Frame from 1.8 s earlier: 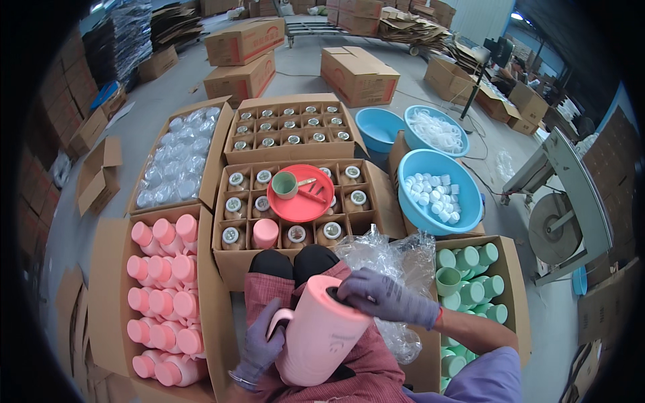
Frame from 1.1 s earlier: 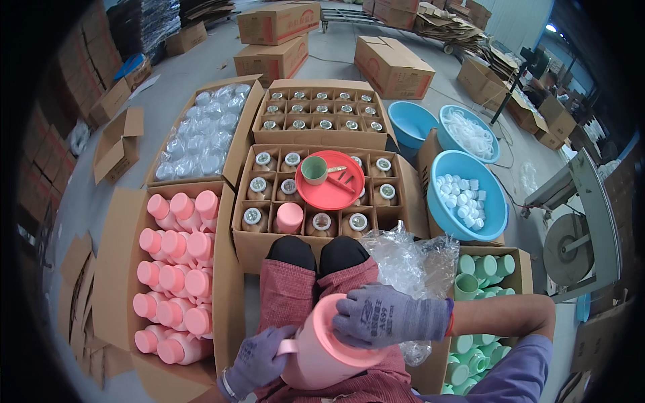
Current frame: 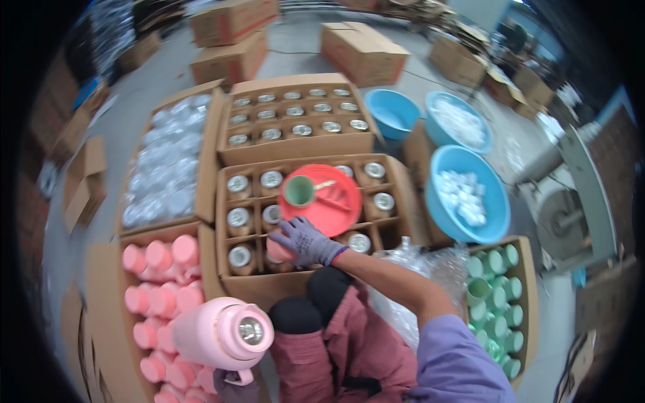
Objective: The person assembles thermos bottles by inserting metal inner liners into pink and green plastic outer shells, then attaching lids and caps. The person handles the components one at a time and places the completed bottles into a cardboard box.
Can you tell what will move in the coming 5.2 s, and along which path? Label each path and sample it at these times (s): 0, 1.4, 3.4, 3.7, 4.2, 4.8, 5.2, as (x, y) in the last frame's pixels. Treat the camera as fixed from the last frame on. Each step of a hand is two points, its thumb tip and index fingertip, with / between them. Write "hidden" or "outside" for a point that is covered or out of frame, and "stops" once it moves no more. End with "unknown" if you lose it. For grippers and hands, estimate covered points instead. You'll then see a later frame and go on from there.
pink thermos with handle: (220, 333) (292, 303) (370, 381) stops
pink cup cap: (281, 247) (350, 337) stops
clear plastic bag: hidden hidden hidden hidden (427, 280) (432, 225) (362, 152)
left hand: (216, 366)/(218, 360) (254, 335)/(258, 329) (287, 398)/(299, 385) (305, 264)/(304, 244) (369, 259)/(364, 251) (370, 258)/(364, 242) (321, 211)/(327, 195)
right hand: (291, 259)/(274, 234) (422, 240)/(426, 212) (380, 236)/(377, 226) (406, 217)/(406, 214) (430, 238)/(427, 249) (450, 166)/(436, 175) (417, 118)/(418, 84)

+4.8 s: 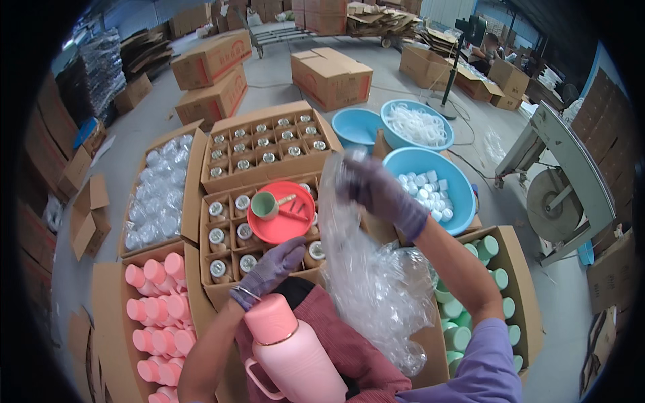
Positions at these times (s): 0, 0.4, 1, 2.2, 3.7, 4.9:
pink thermos with handle: (298, 367) (298, 367) (298, 367) (306, 368) (478, 392) hidden
pink cup cap: (270, 318) (270, 318) (270, 318) (286, 315) (500, 387) hidden
clear plastic bag: (343, 217) (281, 166) (188, 232) (275, 274) (480, 389) hidden
clear plastic bag: hidden (343, 207) (361, 216) (331, 217) stops
green thermos with handle: hidden hidden hidden hidden (568, 336) (314, 357)
left hand: (304, 254)/(305, 244) (262, 219)/(269, 206) (188, 246)/(190, 243) (264, 379)/(261, 366) (461, 396)/(463, 387) (252, 328)/(266, 306)
right hand: (348, 161)/(339, 172) (306, 128)/(319, 99) (375, 240)/(377, 232) (348, 369)/(346, 364) (587, 352)/(604, 338) (323, 333)/(313, 320)

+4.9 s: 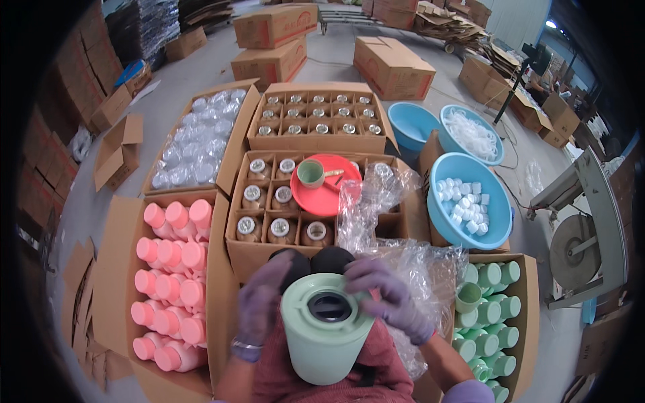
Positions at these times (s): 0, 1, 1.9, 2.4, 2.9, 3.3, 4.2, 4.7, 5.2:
green thermos with handle: (326, 338) (325, 338) (318, 327) (318, 327) (318, 327) (318, 327) (330, 359) (354, 358) (318, 384)
green thermos base with black center: (326, 305) (318, 294) (264, 216) (247, 181) (266, 269) (286, 260) (356, 368) (403, 358) outside
silver thermos liner: (315, 233) (315, 233) (323, 237) (301, 216) (323, 278) (322, 309) hidden hidden hidden
left hand: (279, 294)/(298, 273) (275, 300)/(280, 268) (247, 222)/(249, 214) (295, 221)/(285, 190) (259, 264)/(286, 254) (275, 289)/(281, 261) (344, 318)/(347, 307) (326, 334)/(332, 313) (338, 347)/(348, 344)
right hand: (353, 314)/(347, 298) (341, 302)/(337, 257) (316, 241)/(315, 224) (290, 247)/(287, 200) (331, 293)/(324, 248) (341, 267)/(338, 262) (371, 394)/(364, 370) (397, 354)/(400, 314) outside

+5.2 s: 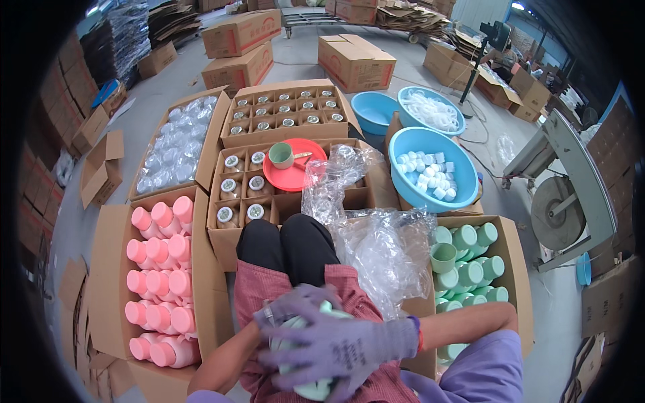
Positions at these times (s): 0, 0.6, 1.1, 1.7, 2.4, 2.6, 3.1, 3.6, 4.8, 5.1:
green thermos with handle: (305, 355) (344, 294) (332, 303) (314, 313) (253, 285) (241, 231) (245, 229) (212, 228) (254, 246) (299, 313)
green thermos base with black center: (305, 358) (410, 291) (387, 279) (331, 264) (245, 234) (197, 199) (200, 216) (163, 235) (199, 259) hidden
white stopper: hidden hidden hidden hidden hidden (436, 191) (316, 201) (256, 179) hidden hidden
green cup cap: (281, 155) (281, 155) (281, 155) (281, 155) (281, 155) (281, 155) (281, 155) (281, 155) (322, 195) (288, 251)
left hand: (316, 307)/(327, 306) (331, 321)/(347, 304) (301, 283)/(309, 278) (289, 322)/(282, 282) (232, 275)/(237, 268) (216, 236)/(225, 228) (215, 243)/(227, 236) (195, 247)/(211, 242) (231, 247)/(242, 245) (260, 329)/(289, 330)
right hand: (328, 400)/(282, 379) (403, 248)/(374, 259) (393, 279)/(371, 235) (342, 329)/(303, 275) (356, 192)/(352, 174) (425, 188)/(425, 182) (317, 207)/(334, 199) (254, 178)/(259, 179) (300, 192)/(291, 184) (260, 235)/(267, 233)

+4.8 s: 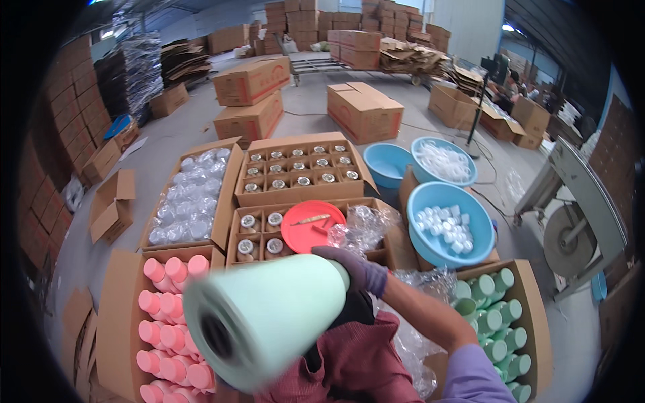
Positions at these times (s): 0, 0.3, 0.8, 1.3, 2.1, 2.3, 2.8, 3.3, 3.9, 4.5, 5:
clear plastic bag: (361, 230) (361, 230) (333, 245) (280, 236) (246, 268) (253, 267) (289, 262) (297, 321) (246, 400) (178, 401) outside
green thermos with handle: (270, 317) (317, 377) (316, 369) (316, 369) (316, 369) (316, 369) (316, 369) (325, 382) (276, 398) outside outside
green cup cap: (340, 273) (309, 328) (296, 325) (296, 325) (296, 325) (296, 325) (296, 325) (305, 329) (200, 385) (172, 389) outside
left hand: (251, 324)/(261, 321) (282, 395)/(311, 396) (266, 280)/(257, 252) (236, 247)/(240, 234) (288, 234)/(283, 221) (304, 256)/(308, 257) (265, 258)/(266, 251) (264, 373)/(266, 360) outside outside (181, 393)/(168, 398)
right hand: (316, 269)/(306, 258) (279, 313)/(283, 306) (339, 227)/(337, 232) (339, 226)/(354, 206) (330, 228)/(310, 249) (309, 240)/(307, 246) (327, 265)/(323, 257) (353, 371)/(353, 362) outside outside/(257, 401) (267, 393)/(256, 384)

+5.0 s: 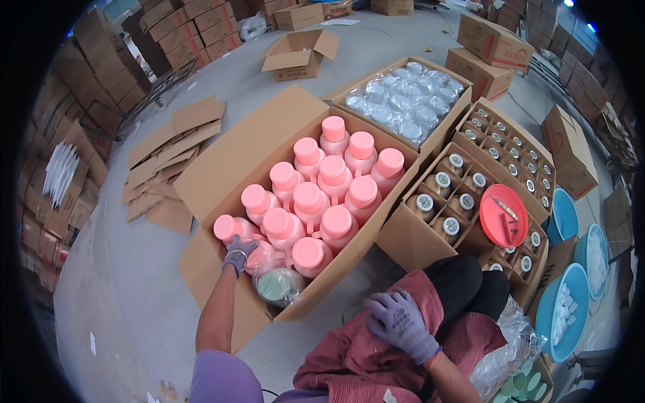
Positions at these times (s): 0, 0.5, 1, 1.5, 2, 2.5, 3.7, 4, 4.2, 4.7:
pink cup cap: (255, 252) (272, 205) (546, 273) (526, 227) (511, 219) stops
pink thermos with handle: (266, 260) (266, 260) (249, 251) (370, 209) (470, 283) (481, 292) (483, 317) stops
pink thermos base with black center: hidden hidden hidden hidden hidden (481, 293) (500, 216) (486, 213) (498, 226) (492, 196)
silver thermos liner: (496, 268) (496, 268) (496, 268) (496, 268) (496, 268) (496, 268) (496, 268) (488, 270) (486, 270) (528, 264)
left hand: (258, 243)/(239, 236) (290, 207)/(275, 177) (246, 256)/(239, 251) (347, 257)/(362, 236) (435, 294)/(453, 269) (436, 279)/(455, 264) (491, 206)/(488, 204) (479, 203)/(477, 201) (487, 213)/(492, 211) (503, 232)/(509, 226)
right hand: (370, 319)/(369, 304) (363, 302)/(369, 273) (532, 282)/(538, 278) (516, 242)/(516, 239) (468, 301)/(465, 283) (496, 303)/(502, 274) (497, 235)/(518, 212) (488, 262)/(496, 257) (476, 279)/(490, 262) (495, 316)/(519, 273)

